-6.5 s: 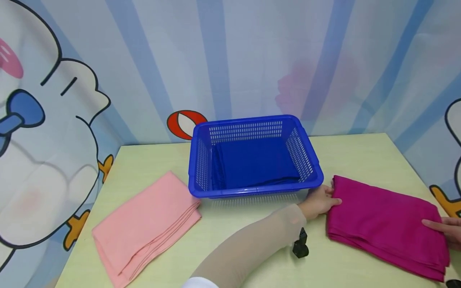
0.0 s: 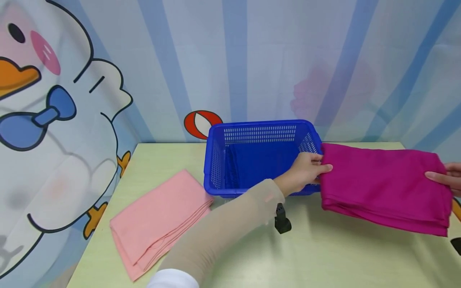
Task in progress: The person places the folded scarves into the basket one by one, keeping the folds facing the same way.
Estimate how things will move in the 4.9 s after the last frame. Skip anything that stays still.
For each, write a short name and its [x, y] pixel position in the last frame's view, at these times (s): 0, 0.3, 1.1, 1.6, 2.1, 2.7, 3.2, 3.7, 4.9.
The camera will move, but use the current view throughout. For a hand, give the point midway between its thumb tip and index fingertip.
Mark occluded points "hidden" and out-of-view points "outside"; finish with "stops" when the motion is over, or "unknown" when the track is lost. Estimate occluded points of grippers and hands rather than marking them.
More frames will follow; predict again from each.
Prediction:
folded magenta scarf: [385, 188] [378, 185] [361, 175] [349, 169] [342, 167] [332, 162] [323, 157] [312, 154] [291, 147]
left hand: [322, 161] [315, 158] [303, 154] [294, 151] [288, 149] [280, 146] [272, 144] [264, 141] [247, 136]

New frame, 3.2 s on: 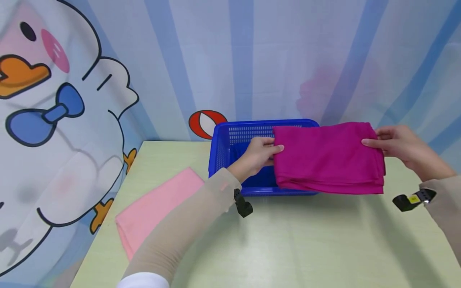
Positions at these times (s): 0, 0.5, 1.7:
folded magenta scarf: [328, 158] [318, 154] [296, 146]
left hand: [277, 143] [269, 140] [252, 135]
right hand: [351, 139] [340, 136] [318, 129]

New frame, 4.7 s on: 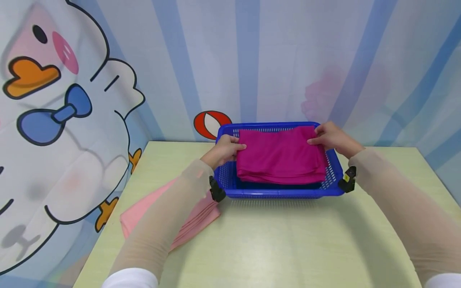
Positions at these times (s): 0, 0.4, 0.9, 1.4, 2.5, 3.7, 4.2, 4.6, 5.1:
left hand: [242, 142] [242, 143] [243, 145] [242, 146] [243, 148] [241, 151] [240, 151] [241, 152] [240, 147]
right hand: [306, 140] [305, 141] [305, 142] [302, 144] [300, 145] stops

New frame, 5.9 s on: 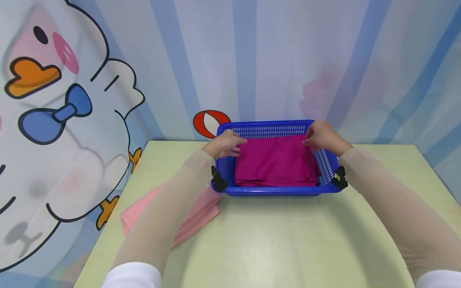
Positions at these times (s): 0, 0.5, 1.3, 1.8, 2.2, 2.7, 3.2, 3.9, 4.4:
left hand: [242, 139] [245, 138] [236, 140] [224, 146] [212, 148] [198, 155] [180, 165] [153, 186] [147, 197]
right hand: [298, 143] [292, 141] [273, 147] [258, 153] [240, 163] [222, 178] [203, 196] [197, 196] [203, 189]

